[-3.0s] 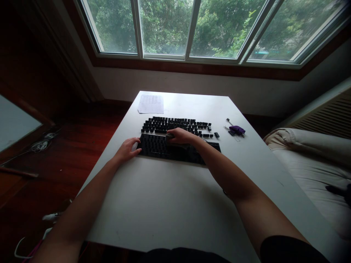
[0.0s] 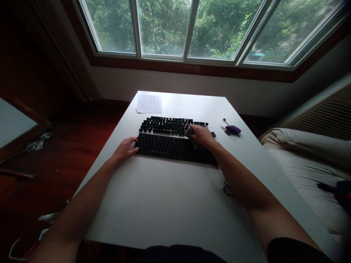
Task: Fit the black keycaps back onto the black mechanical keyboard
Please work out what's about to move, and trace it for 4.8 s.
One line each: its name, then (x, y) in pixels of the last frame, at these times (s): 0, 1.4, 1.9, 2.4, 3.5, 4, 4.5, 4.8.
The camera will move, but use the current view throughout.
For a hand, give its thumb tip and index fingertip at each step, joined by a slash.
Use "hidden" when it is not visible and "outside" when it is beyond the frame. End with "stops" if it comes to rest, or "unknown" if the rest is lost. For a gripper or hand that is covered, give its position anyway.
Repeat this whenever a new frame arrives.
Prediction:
gray cleaning cloth: (190, 132) hidden (246, 131) (230, 117) (231, 121) stops
long black keycap: (214, 134) (214, 134) (214, 134) (214, 134) (217, 135) (220, 152) stops
left hand: (137, 149)/(138, 143) (141, 149)/(141, 143) (141, 145)/(142, 142) (142, 140)/(142, 140) (177, 156)/(182, 141) stops

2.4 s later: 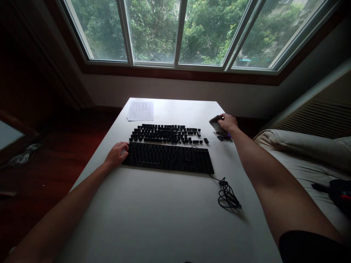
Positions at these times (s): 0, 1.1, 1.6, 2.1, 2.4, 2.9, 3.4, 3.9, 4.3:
long black keycap: (206, 141) (208, 142) (211, 160) (210, 162) (209, 162) (209, 162) hidden hidden hidden
small black keycap: (201, 142) (201, 142) (201, 142) (201, 142) (201, 142) (201, 142) (201, 142) (201, 143) (210, 144)
left hand: (126, 153)/(127, 153) (164, 169)/(169, 152) stops
right hand: (219, 122)/(219, 118) (208, 145)/(207, 140) (214, 167)/(210, 159) (212, 170)/(210, 164) (213, 169)/(210, 163) (212, 169)/(210, 164) (206, 144)/(204, 141) (206, 146)/(201, 143) (213, 147)/(210, 144)

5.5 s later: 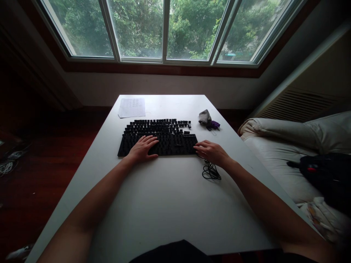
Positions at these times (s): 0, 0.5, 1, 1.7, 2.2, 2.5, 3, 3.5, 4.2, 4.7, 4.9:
wide black keycap: (187, 133) (187, 133) (187, 133) (187, 133) (187, 133) (188, 131) (191, 144) (192, 151) stops
right hand: (199, 151)/(194, 149) (200, 151)/(195, 149) (200, 151)/(195, 149) (198, 151)/(197, 151) (188, 132)/(189, 131) (188, 133)/(188, 130) (193, 146)/(191, 144) (194, 152)/(190, 151) (192, 157)/(190, 151) (186, 165)/(188, 148) (186, 165)/(187, 149)

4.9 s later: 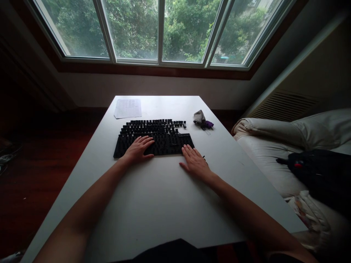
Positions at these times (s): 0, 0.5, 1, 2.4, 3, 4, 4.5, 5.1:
small black keycap: (177, 131) (177, 131) (176, 129) (182, 138) (179, 148) (177, 145) hidden hidden
right hand: (180, 163)/(182, 148) (185, 143)/(182, 142) (179, 130)/(176, 128) (184, 141)/(183, 139) (181, 150)/(180, 149) (178, 145)/(177, 145) (175, 133)/(172, 132) (175, 132)/(174, 131)

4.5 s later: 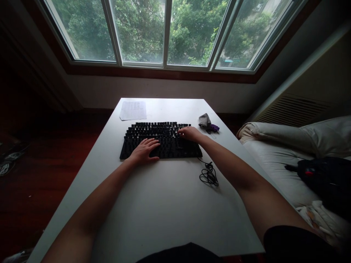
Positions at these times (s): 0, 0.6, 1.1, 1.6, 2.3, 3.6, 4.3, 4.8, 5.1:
small black keycap: (179, 134) (181, 132) (181, 151) (181, 153) (182, 152) hidden hidden hidden hidden
small black keycap: hidden hidden hidden hidden hidden (176, 135) (176, 145) (176, 153) (177, 152)
right hand: (182, 137)/(179, 136) (182, 135)/(181, 135) (184, 152)/(182, 152) (182, 154)/(182, 154) (183, 152)/(182, 151) (177, 137)/(177, 136) (179, 147)/(175, 146) (179, 155)/(176, 156) (179, 154)/(178, 154)

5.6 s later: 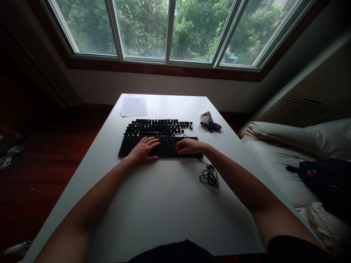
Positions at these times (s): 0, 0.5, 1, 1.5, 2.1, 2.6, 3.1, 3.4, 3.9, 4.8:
small black keycap: hidden hidden hidden hidden (171, 132) (170, 132) (171, 136) (172, 148) (171, 151) (172, 151)
right hand: (179, 153)/(179, 153) (179, 153)/(179, 153) (179, 154)/(180, 153) (178, 153)/(179, 152) (170, 133)/(171, 132) (170, 133)/(171, 133) (172, 138)/(172, 138) (173, 150)/(172, 149) (173, 153)/(172, 152) (173, 153)/(173, 152)

